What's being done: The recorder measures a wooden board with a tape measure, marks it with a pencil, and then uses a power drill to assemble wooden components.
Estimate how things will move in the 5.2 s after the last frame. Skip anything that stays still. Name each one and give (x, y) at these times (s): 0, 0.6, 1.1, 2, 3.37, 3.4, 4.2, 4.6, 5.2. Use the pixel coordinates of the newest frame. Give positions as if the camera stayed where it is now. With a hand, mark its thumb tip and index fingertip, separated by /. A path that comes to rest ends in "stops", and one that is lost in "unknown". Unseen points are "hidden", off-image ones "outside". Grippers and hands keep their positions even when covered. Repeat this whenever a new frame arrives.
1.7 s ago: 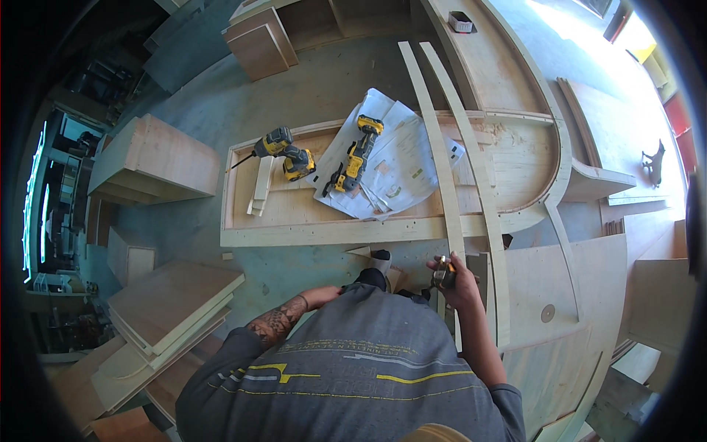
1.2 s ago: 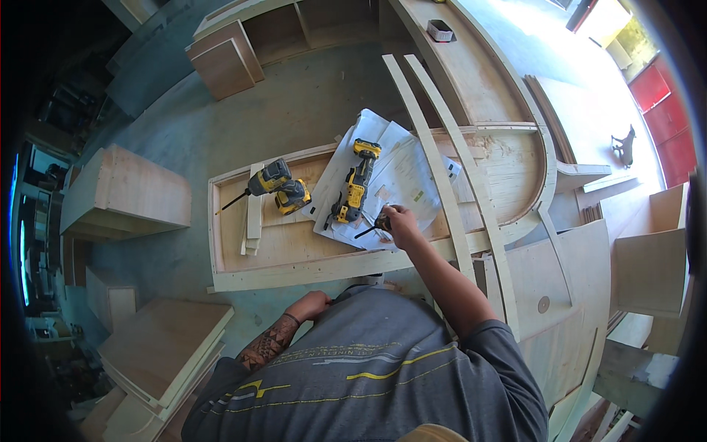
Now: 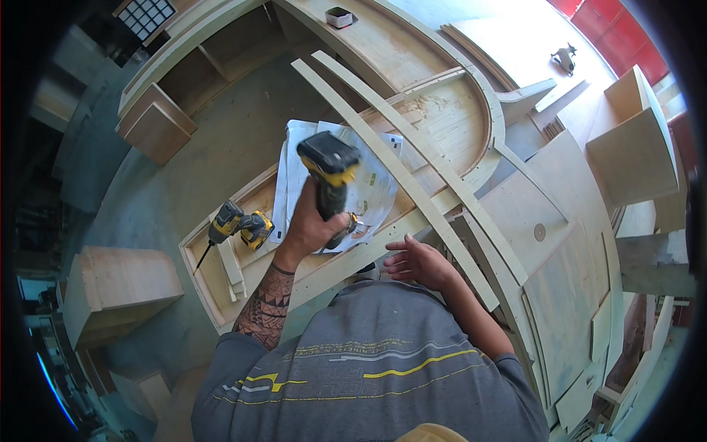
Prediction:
yellow and black oscillating multi-tool: (330, 186) (438, 266) (447, 248) (389, 287) (396, 265) (396, 265) (400, 264) (403, 262) (406, 261)
left hand: (343, 216)/(334, 181) (433, 276)/(458, 262) (452, 269)/(444, 241) (390, 310)/(380, 263) (392, 284)/(395, 233) (392, 284)/(395, 233) (395, 282)/(397, 232) (399, 281)/(400, 231) (400, 280)/(403, 229)
right hand: (408, 236)/(390, 248) (433, 221)/(415, 230) (453, 233)/(461, 197) (455, 277)/(462, 264) (464, 277)/(469, 269) stops

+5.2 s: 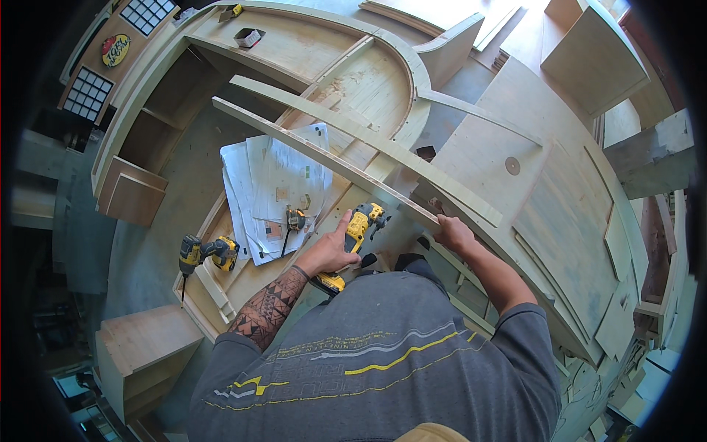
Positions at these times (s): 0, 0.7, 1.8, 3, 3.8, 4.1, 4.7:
right hand: (437, 237)/(440, 226) (437, 238)/(441, 228) (428, 243)/(431, 235) (429, 240)/(433, 231) (417, 233)/(422, 223) stops

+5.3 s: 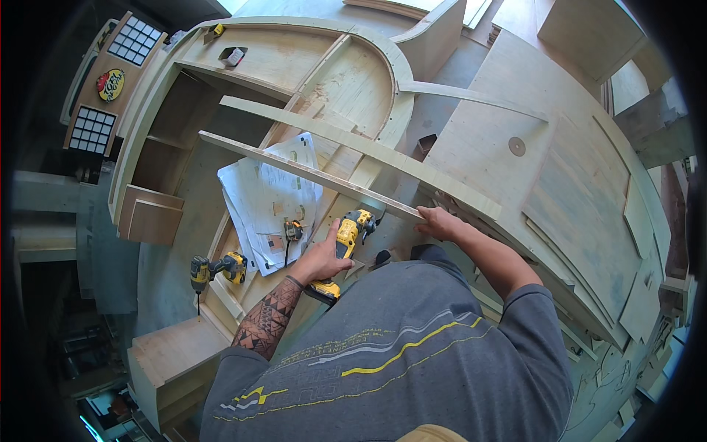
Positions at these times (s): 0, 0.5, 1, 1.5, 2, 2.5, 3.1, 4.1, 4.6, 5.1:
yellow and black oscillating multi-tool: (345, 244) (344, 242) (345, 241) (347, 241) (347, 240) (345, 247) (345, 257) (339, 235) (357, 210) (359, 208)
long plywood strip: (314, 176) (309, 176) (313, 176) (314, 176) (313, 178) (313, 180) (298, 168) stops
left hand: (351, 264)/(333, 220) (352, 264)/(333, 216) (350, 260)/(334, 213) (354, 261)/(336, 218) (355, 261)/(335, 215) (353, 268)/(334, 223) (351, 273)/(334, 232) (351, 255)/(328, 206) (364, 229)/(344, 182) (368, 228)/(348, 182)
right hand: (416, 229)/(420, 219) (420, 233)/(423, 223) (419, 232)/(424, 222) (419, 231)/(426, 222) (417, 235)/(424, 226) (417, 236)/(422, 226) (454, 247)/(462, 240) (436, 188)/(438, 176) (436, 188)/(436, 181) (437, 190)/(436, 183)

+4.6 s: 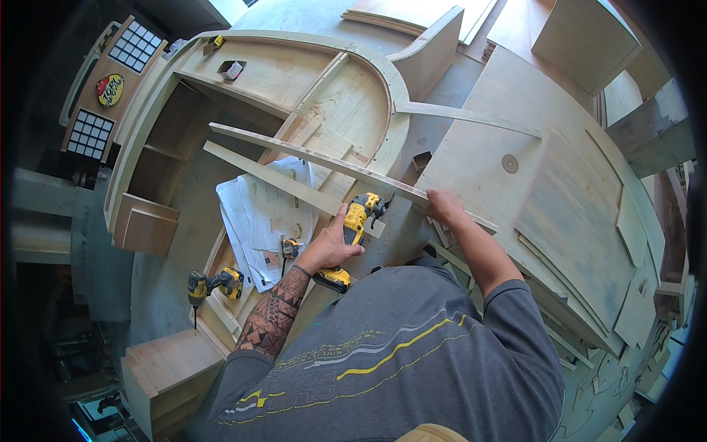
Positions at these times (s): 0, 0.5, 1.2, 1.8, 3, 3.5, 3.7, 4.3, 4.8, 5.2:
yellow and black oscillating multi-tool: (352, 230) (354, 228) (355, 228) (355, 226) (356, 226) (355, 222) (355, 222) (355, 223) (356, 220) (354, 214)
left hand: (359, 249)/(340, 203) (363, 248)/(344, 203) (362, 247)/(343, 200) (364, 245)/(344, 199) (364, 246)/(345, 203) (363, 242)/(345, 197) (363, 242)/(344, 195) (362, 242)/(347, 197) (363, 239)/(347, 192) (362, 233)/(347, 187)

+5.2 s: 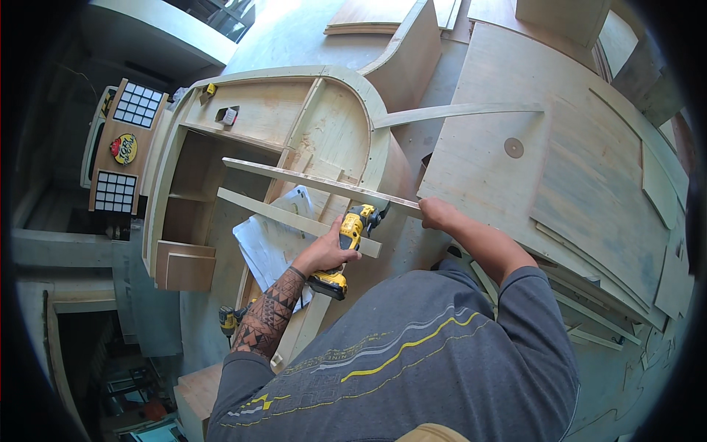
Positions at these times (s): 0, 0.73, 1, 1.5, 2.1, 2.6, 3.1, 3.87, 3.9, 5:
long plywood strip: (351, 191) (352, 188) (351, 188) (351, 189) (352, 191) (351, 192) (349, 192) (349, 192) (350, 191) (307, 175)
right hand: (427, 224)/(424, 214) (429, 224)/(428, 217) (428, 226)/(427, 217) (428, 226)/(426, 215) (428, 224)/(426, 214) (426, 224)/(422, 213) (424, 225)/(420, 213) (425, 223)/(422, 215) (425, 224)/(422, 215) (432, 243)/(430, 234)

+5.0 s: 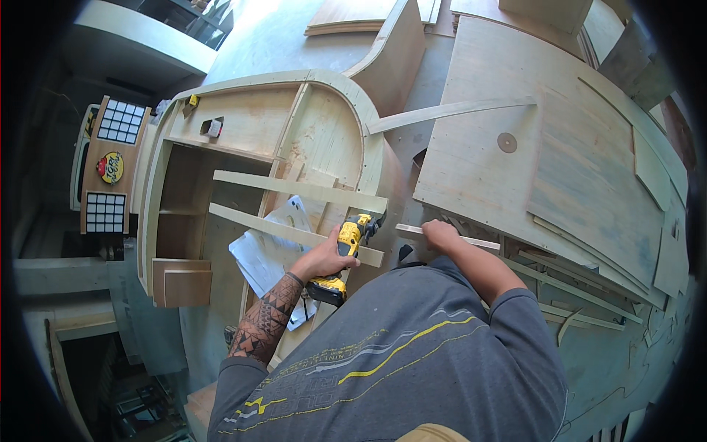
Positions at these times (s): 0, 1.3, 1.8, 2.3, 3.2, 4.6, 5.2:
yellow and black oscillating multi-tool: (346, 246) (298, 300) (282, 319) stops
long plywood strip: (295, 234) (295, 234) (295, 234) (295, 234) (298, 233) (305, 249) (303, 253)
long plywood strip: (302, 189) (302, 189) (302, 189) (302, 189) (310, 202) (342, 217) (341, 212)
left hand: (356, 263)/(339, 227) (307, 296)/(285, 296) (295, 321)/(269, 314) (295, 319)/(278, 313) (343, 256)/(322, 239) (335, 261)/(315, 266) (338, 283)/(335, 282)
right hand: (432, 245)/(430, 236) (469, 217)/(472, 215) (462, 222)/(466, 219) (434, 213)/(441, 205) (426, 228)/(431, 220) (449, 264)/(449, 255) (439, 272)/(441, 264)

